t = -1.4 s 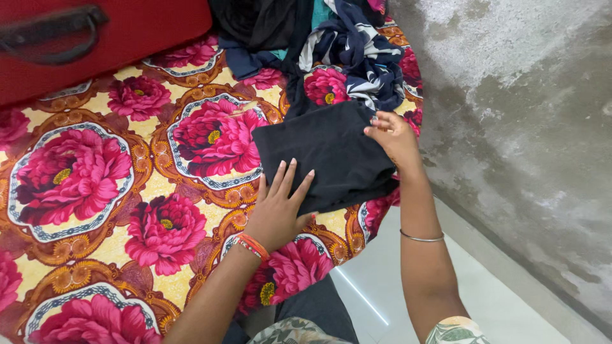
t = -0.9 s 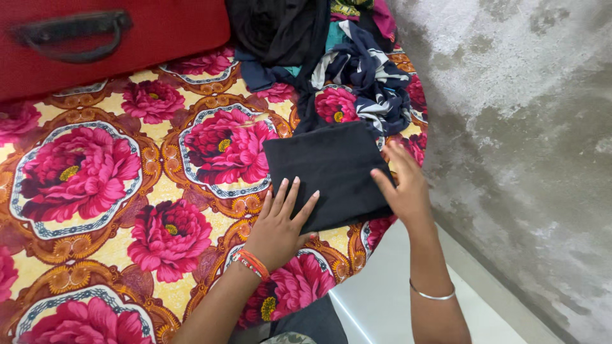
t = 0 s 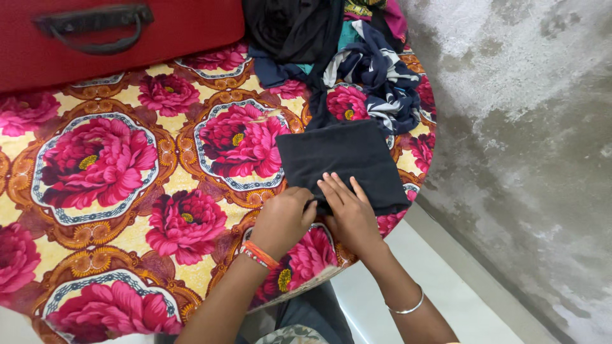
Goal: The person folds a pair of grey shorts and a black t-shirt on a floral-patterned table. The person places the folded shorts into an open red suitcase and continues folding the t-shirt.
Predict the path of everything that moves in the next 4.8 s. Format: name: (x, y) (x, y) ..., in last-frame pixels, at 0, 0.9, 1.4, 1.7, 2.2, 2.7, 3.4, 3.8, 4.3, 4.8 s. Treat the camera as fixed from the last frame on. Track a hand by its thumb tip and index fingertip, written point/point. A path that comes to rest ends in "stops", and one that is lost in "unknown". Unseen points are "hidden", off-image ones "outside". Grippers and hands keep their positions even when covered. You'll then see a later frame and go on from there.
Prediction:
black t-shirt: (342, 168) (307, 196) (263, 215) (266, 221) (259, 215) (254, 210) (253, 217) (251, 217) (251, 216) (249, 207)
left hand: (314, 203)/(308, 201) (245, 187)/(237, 157) (209, 227)/(189, 205) (225, 254)/(205, 227) (251, 291)/(206, 228) (218, 253)/(212, 242) (222, 269)/(215, 255) (223, 308)/(195, 276) (240, 315)/(198, 260) (228, 257)/(223, 236)
right hand: (326, 215)/(321, 184) (356, 111)/(340, 102) (313, 169)/(308, 161) (331, 209)/(328, 187) (314, 258)/(308, 205) (315, 236)/(311, 216) (326, 236)/(321, 221) (283, 289)/(269, 249) (261, 249)/(248, 237) (269, 249)/(246, 224)

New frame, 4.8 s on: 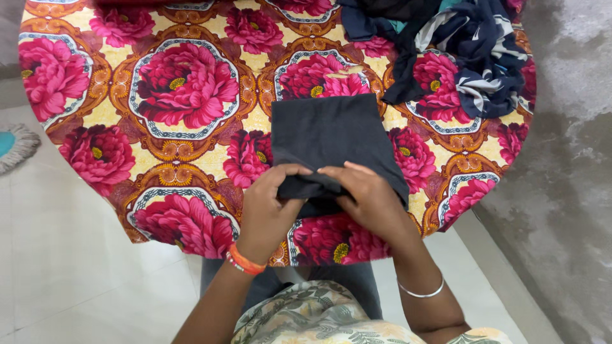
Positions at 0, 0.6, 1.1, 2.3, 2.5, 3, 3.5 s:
black t-shirt: (333, 151) (335, 160) (379, 163) (323, 144) (321, 144) (334, 141) (329, 134)
left hand: (304, 192)/(305, 171) (280, 215)/(278, 190) (261, 209)/(254, 177) (295, 179)/(293, 175) (282, 166)/(279, 148) (232, 110)/(213, 107) (194, 104)/(207, 110)
right hand: (338, 197)/(323, 167) (378, 221)/(378, 180) (499, 167)/(492, 151) (369, 181)/(369, 172) (397, 161)/(401, 151) (441, 155)/(442, 150) (335, 248)/(327, 211)

